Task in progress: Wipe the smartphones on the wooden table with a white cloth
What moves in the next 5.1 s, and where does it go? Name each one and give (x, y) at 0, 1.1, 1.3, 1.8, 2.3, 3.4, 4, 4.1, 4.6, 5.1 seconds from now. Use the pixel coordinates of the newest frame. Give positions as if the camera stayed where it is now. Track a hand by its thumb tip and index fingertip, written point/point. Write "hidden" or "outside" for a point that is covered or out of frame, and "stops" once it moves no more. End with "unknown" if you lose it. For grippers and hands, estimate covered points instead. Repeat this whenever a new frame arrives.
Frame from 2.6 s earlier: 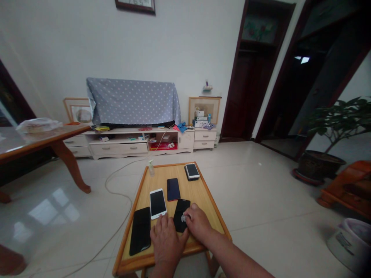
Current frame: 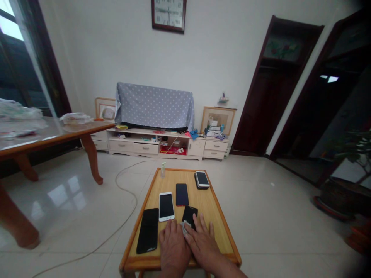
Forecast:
white cloth: (186, 227) (189, 220) (190, 220) (187, 210) (191, 215) (192, 208) (193, 219) (195, 217) (193, 214) (197, 207)
left hand: (182, 235)/(182, 224) (182, 233)/(182, 226) (184, 236)/(183, 227) (190, 238)/(183, 229) (185, 235)/(183, 228) (190, 238)/(182, 227) (184, 235)/(182, 223) (187, 234)/(181, 223) (184, 229)/(180, 215) (184, 222)/(187, 214)
right hand: (186, 234)/(183, 224) (188, 229)/(185, 224) (191, 233)/(184, 222) (185, 218)/(181, 210) (187, 225)/(184, 221) (192, 220)/(186, 210) (193, 232)/(186, 224) (195, 229)/(188, 221) (198, 219)/(193, 217) (199, 205)/(195, 204)

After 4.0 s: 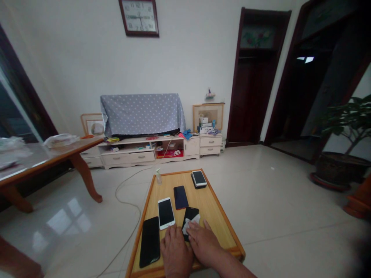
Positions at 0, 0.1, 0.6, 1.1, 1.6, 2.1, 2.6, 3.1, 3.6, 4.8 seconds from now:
black smartphone: (190, 222) (190, 222) (188, 218) (190, 218) (192, 212) (191, 213) (188, 221) (190, 218) (188, 219) (191, 221)
white cloth: (191, 223) (192, 221) (191, 218) (192, 210) (181, 222) (181, 221) (193, 212) (202, 211) (188, 226) (197, 218)
left hand: (184, 242)/(181, 229) (186, 240)/(180, 229) (183, 235)/(178, 221) (182, 228)/(184, 219) (181, 229)/(184, 224) stops
right hand: (192, 237)/(184, 230) (193, 233)/(186, 226) (196, 222)/(191, 221) (194, 209)/(191, 208) (186, 220)/(184, 223) (185, 222)/(183, 223) (194, 209)/(193, 212) (205, 201)/(203, 204) (188, 215)/(186, 216) (197, 209)/(195, 213)

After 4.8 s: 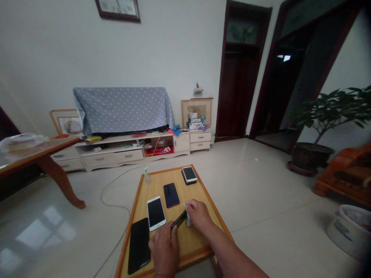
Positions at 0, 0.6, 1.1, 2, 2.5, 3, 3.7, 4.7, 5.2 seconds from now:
white cloth: (188, 215) (188, 219) (181, 221) (187, 216) (189, 211) (192, 210) (181, 218) (180, 223) (177, 223)
right hand: (187, 206)/(185, 210) (185, 209)/(184, 216) (180, 213)/(179, 219) (186, 204)/(185, 210) (188, 199)/(189, 205) (192, 199)/(192, 206) (179, 204)/(181, 212) (175, 207)/(175, 204) (172, 210)/(177, 203)

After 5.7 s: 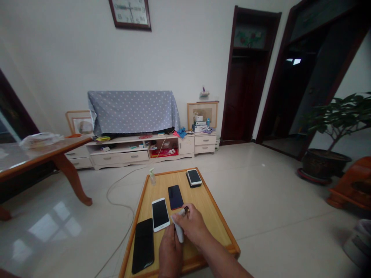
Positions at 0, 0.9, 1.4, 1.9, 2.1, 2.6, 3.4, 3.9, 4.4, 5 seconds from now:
white cloth: (179, 227) (179, 225) (181, 222) (187, 216) (192, 216) (192, 209) (196, 204) (192, 203) (188, 206) (183, 211)
left hand: (177, 231)/(181, 223) (177, 231)/(180, 223) (177, 231)/(180, 223) (179, 228)/(179, 223) (180, 225)/(180, 221) (186, 227)/(178, 211) (182, 231)/(182, 218) (182, 228)/(182, 219) stops
right hand: (176, 211)/(181, 210) (178, 211)/(181, 209) (180, 208)/(181, 211) (187, 200)/(181, 209) (189, 201)/(184, 209) (194, 198)/(196, 208) (198, 197)/(198, 202) (196, 197)/(193, 200) (193, 203)/(192, 204) (185, 210)/(186, 213)

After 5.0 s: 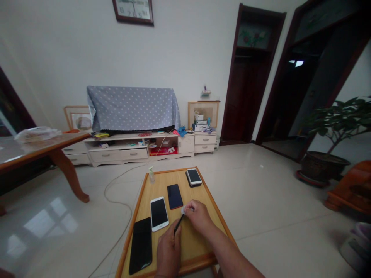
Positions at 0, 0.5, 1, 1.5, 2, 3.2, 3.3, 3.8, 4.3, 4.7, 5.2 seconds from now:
black smartphone: (180, 219) (180, 222) (182, 219) (182, 220) (182, 222) (185, 215) (185, 215) (188, 224) (190, 226) (189, 228) (186, 228)
white cloth: (183, 211) (183, 213) (186, 209) (186, 210) (186, 210) (175, 228) (176, 225) (196, 213) (194, 216) (192, 219) (192, 222)
left hand: (179, 230)/(181, 221) (180, 230)/(181, 221) (180, 230)/(182, 222) (180, 230)/(181, 222) (181, 230)/(183, 222) (179, 230)/(182, 226) (179, 230)/(182, 225) (187, 237)/(186, 224) (191, 241)/(187, 227) (191, 240)/(186, 225) (188, 248)/(174, 222)
right hand: (186, 210)/(186, 213) (183, 213)/(181, 215) (186, 209)/(184, 212) (185, 209)/(184, 213) (186, 209)/(186, 213) (179, 222)/(178, 226) (180, 220)/(178, 224) (197, 211)/(198, 213) (199, 216)/(196, 218) (197, 224)/(191, 222) (196, 231)/(191, 220)

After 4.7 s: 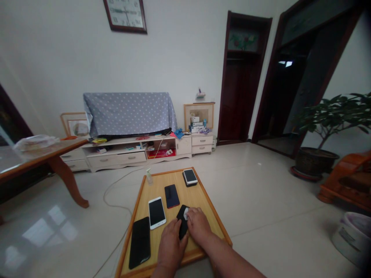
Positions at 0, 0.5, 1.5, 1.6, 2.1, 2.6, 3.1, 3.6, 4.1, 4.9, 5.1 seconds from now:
white cloth: (186, 214) (186, 216) (175, 228) (175, 228) (173, 225) (181, 209) (175, 212) (173, 226) (174, 219) (184, 224) (184, 223)
left hand: (186, 233)/(181, 220) (182, 240)/(169, 217) (174, 243)/(167, 218) (174, 244)/(167, 218) (176, 240)/(166, 217) (178, 238)/(165, 216) (178, 240)/(167, 216) (174, 238)/(167, 216) (175, 239)/(166, 217) (180, 237)/(170, 217) (180, 236)/(170, 217)
right hand: (191, 218)/(185, 217) (190, 224)/(185, 215) (177, 238)/(172, 231) (175, 241)/(169, 235) (177, 232)/(171, 226) (181, 221)/(177, 212) (175, 223)/(172, 215) (175, 229)/(170, 224) (179, 228)/(174, 222) (189, 214)/(187, 212) (188, 209)/(187, 208)

